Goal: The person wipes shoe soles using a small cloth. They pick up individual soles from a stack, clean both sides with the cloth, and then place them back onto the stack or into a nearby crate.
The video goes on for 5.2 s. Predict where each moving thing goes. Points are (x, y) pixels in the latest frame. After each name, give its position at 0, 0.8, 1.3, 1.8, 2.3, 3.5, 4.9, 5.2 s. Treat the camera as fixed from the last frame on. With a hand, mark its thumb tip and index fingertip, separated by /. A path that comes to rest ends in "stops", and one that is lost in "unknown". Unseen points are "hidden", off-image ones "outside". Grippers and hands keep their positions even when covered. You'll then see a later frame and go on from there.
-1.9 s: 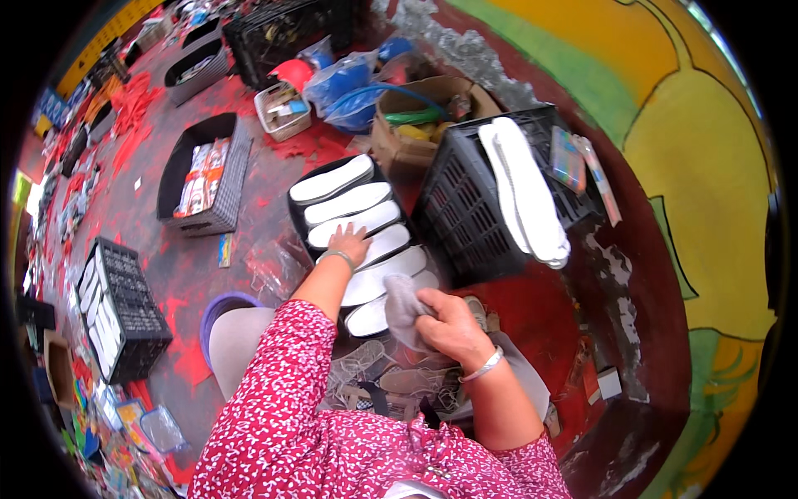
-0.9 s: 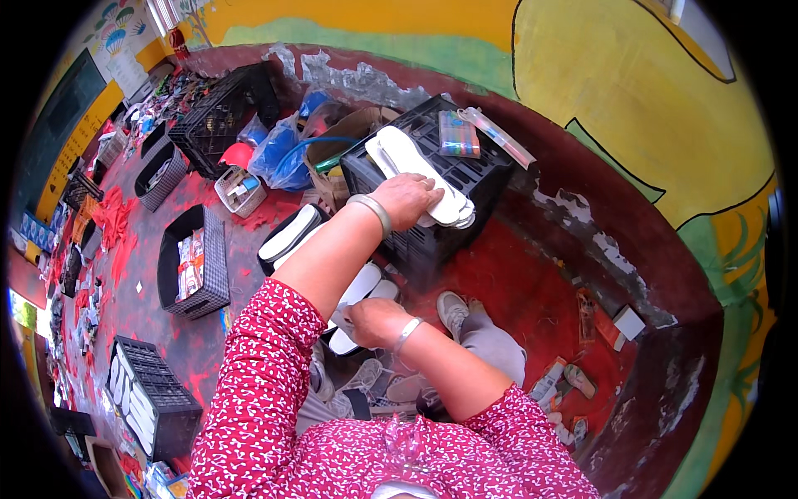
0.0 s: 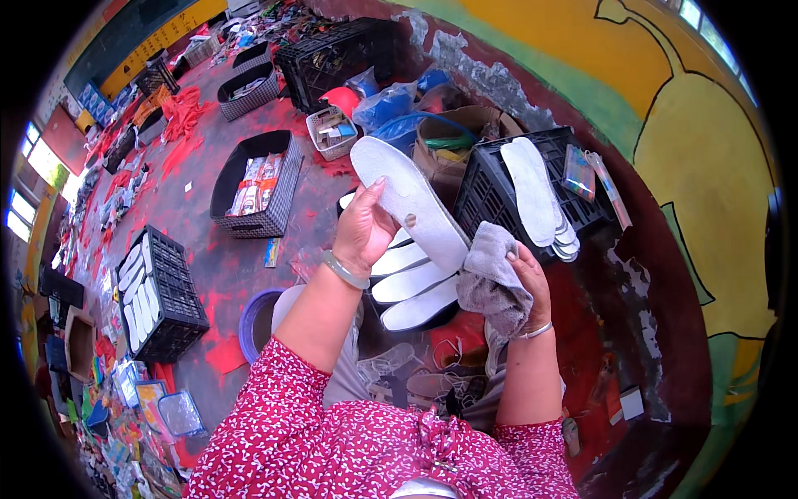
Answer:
small grey cloth: (491, 279) (453, 238) (496, 354) (501, 267) (507, 270) (485, 285) (479, 278) (462, 285)
white shoe insole: (410, 203) (433, 241) (411, 226) (440, 244) (448, 262) (451, 285) (448, 276) (442, 260)
left hand: (379, 181)/(385, 166) (429, 210)/(442, 199) (401, 190)/(415, 181) (441, 222)/(452, 208) (456, 250)/(468, 239) (461, 277)/(463, 275) (465, 247)/(469, 245) (446, 217)/(453, 221)
right hand: (510, 254)/(497, 237) (434, 267)/(436, 255) (476, 331)/(475, 323) (530, 257)/(519, 234) (523, 252)/(518, 228) (493, 269)/(484, 251) (487, 244)/(479, 237) (463, 255)/(456, 249)

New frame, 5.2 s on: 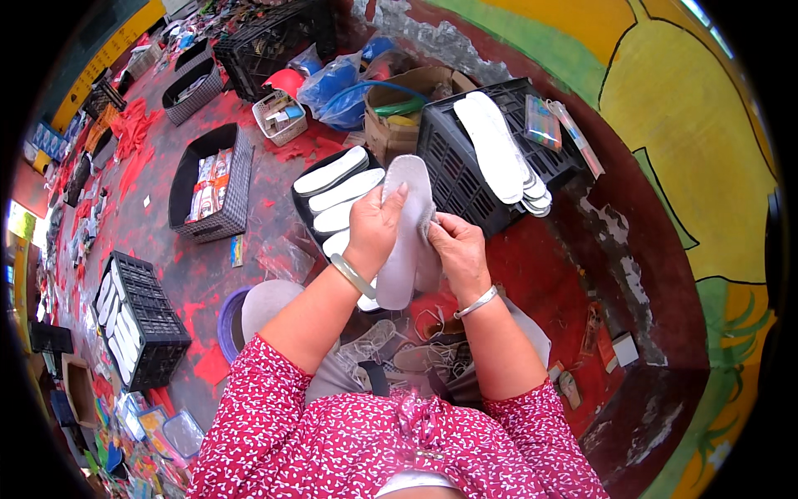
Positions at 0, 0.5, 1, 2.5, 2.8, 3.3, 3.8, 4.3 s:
small grey cloth: (429, 256) (405, 262) (407, 273) (421, 261) (460, 239) (436, 242) (471, 252) (446, 240)
white shoe insole: (404, 232) (355, 199) (346, 200) (382, 172) (417, 218) (396, 263) (399, 254) (415, 257)
left hand: (401, 186)/(409, 190) (324, 150)/(335, 150) (274, 145)/(317, 122) (368, 168)/(385, 157) (416, 213)/(413, 171) (428, 247)/(424, 244) (423, 234)/(420, 240) (434, 227)/(444, 222)
right hand: (425, 224)/(417, 219) (401, 250)/(394, 246) (413, 244)/(397, 239) (450, 215)/(438, 207) (456, 224)/(451, 215) (436, 234)/(440, 225) (518, 194)/(501, 196) (447, 213)/(446, 214)

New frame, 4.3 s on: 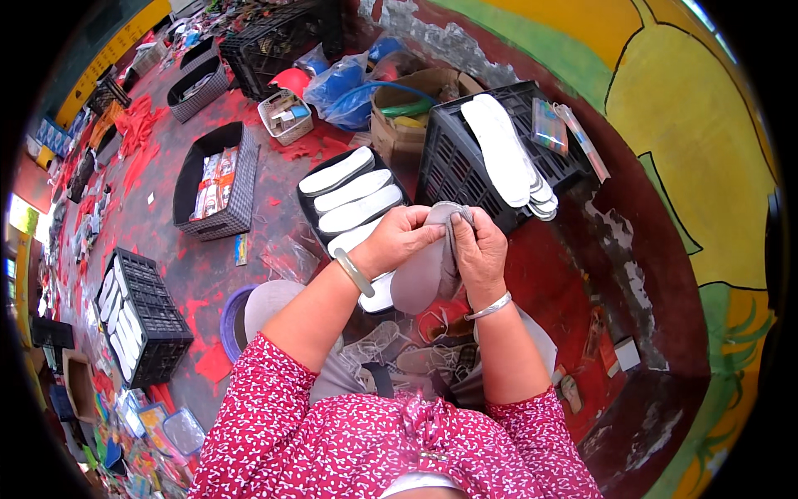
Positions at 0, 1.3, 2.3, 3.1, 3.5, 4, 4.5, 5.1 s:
small grey cloth: (454, 243) (473, 246) (424, 231) (416, 277) (424, 255) (441, 261) (398, 194) (385, 234)
white shoe insole: (423, 259) (410, 262) (404, 234) (384, 190) (386, 173) (332, 158) (397, 165) (352, 169)
left hand: (442, 230)/(452, 225) (430, 222)/(435, 232) (403, 175)/(397, 199) (362, 151)/(381, 152) (384, 170)/(394, 169) (322, 151)/(336, 145) (403, 189)/(422, 186) (333, 157)/(365, 150)
right hand: (455, 216)/(455, 217) (508, 198)/(482, 203) (413, 233)/(427, 243) (415, 241)/(422, 249) (418, 232)/(424, 244) (455, 223)/(442, 222) (405, 215)/(398, 184) (399, 244)/(388, 224)

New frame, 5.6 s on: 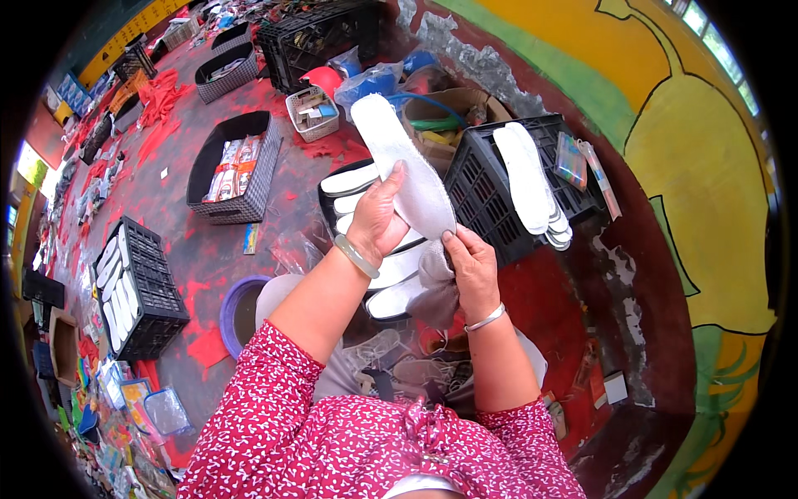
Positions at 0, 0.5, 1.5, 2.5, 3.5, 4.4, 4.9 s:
small grey cloth: (434, 284) (454, 306) (396, 274) (517, 212) (399, 272) (467, 223) (464, 225)
white shoe insole: (404, 166) (396, 187) (437, 206) (444, 255) (401, 200) (444, 266) (423, 292)
left hand: (395, 163)/(411, 158) (368, 151)/(404, 150) (418, 185)/(458, 193) (449, 221)/(478, 234) (383, 168)/(412, 165) (442, 221)/(472, 226) (444, 276)/(470, 248)
right hand: (446, 234)/(439, 224) (447, 264)/(444, 249) (422, 271)/(414, 260) (530, 231)/(535, 214) (413, 290)/(403, 280) (474, 239)/(474, 219) (471, 241)/(473, 224)

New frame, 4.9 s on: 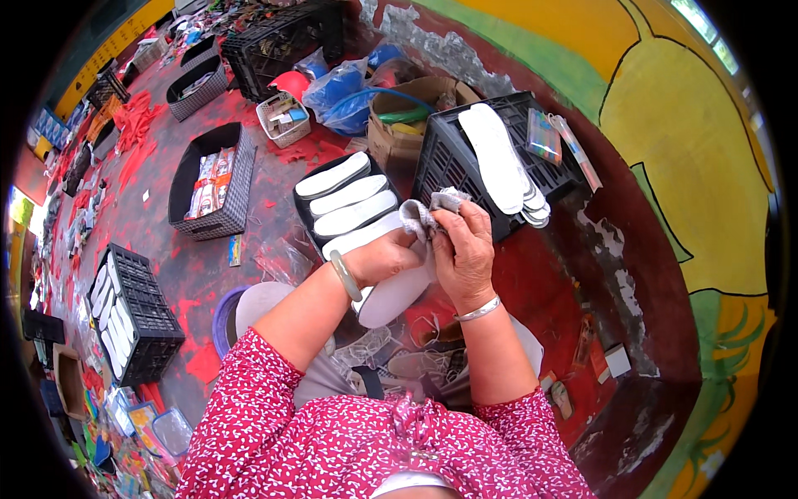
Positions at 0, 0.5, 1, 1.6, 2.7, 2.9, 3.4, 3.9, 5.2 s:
small grey cloth: (430, 212) (491, 207) (441, 229) (497, 214) (494, 213) (455, 219) (438, 234) (431, 234) (444, 245)
white shoe insole: (399, 284) (413, 257) (402, 286) (404, 254) (387, 197) (399, 197) (418, 211) (411, 220) (344, 179)
left hand: (418, 266)/(443, 235) (419, 265)/(450, 214) (430, 270)/(453, 234) (416, 251)/(438, 216) (385, 192)/(399, 182) (388, 189)/(402, 186) (416, 206)/(426, 199) (409, 193)/(422, 198) (308, 158)/(327, 152)
right hand: (440, 227)/(439, 210) (494, 205)/(502, 184) (455, 215)/(460, 204) (520, 202)/(498, 186) (530, 201)/(510, 187) (492, 199)/(467, 193) (436, 219)/(438, 202) (426, 227)/(429, 215) (452, 220)/(443, 218)

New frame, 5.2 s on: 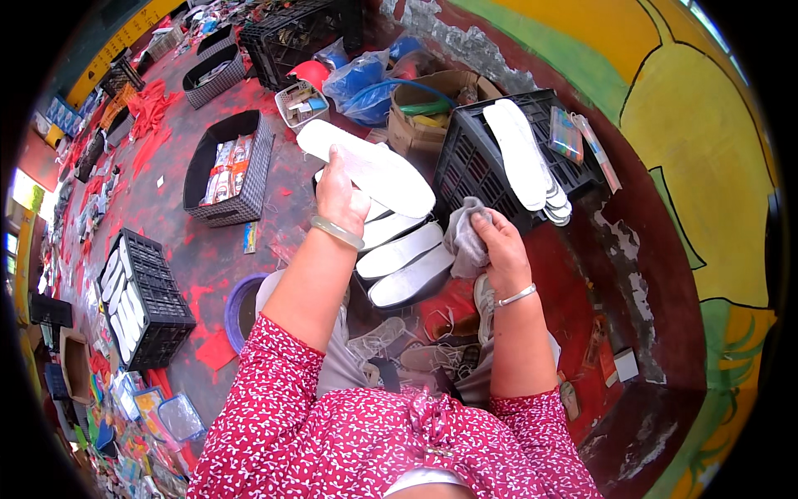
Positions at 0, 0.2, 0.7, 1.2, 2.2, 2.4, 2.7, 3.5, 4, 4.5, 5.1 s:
small grey cloth: (466, 238) (447, 231) (461, 235) (473, 243) (462, 251) (463, 256) (457, 259) (452, 263) stops
white shoe insole: (368, 168) (376, 168) (407, 164) (325, 128) (390, 203) (398, 223) (396, 224) (385, 229) stops
left hand: (332, 146)/(350, 141) (344, 145)/(362, 140) (416, 169)/(419, 159) (335, 129)/(336, 116) (372, 203)/(378, 193) (382, 218)/(391, 211) (380, 222)/(388, 215) (400, 239)/(389, 221) (360, 252)/(345, 241) (377, 242)/(359, 222) (392, 233)/(394, 213)
right hand: (475, 214)/(466, 211) (467, 211)/(451, 205) (466, 213)/(463, 204) (475, 224)/(474, 211) (461, 230)/(457, 218) (464, 236)/(459, 224) (457, 239)/(452, 228) (451, 243)/(445, 231) stops

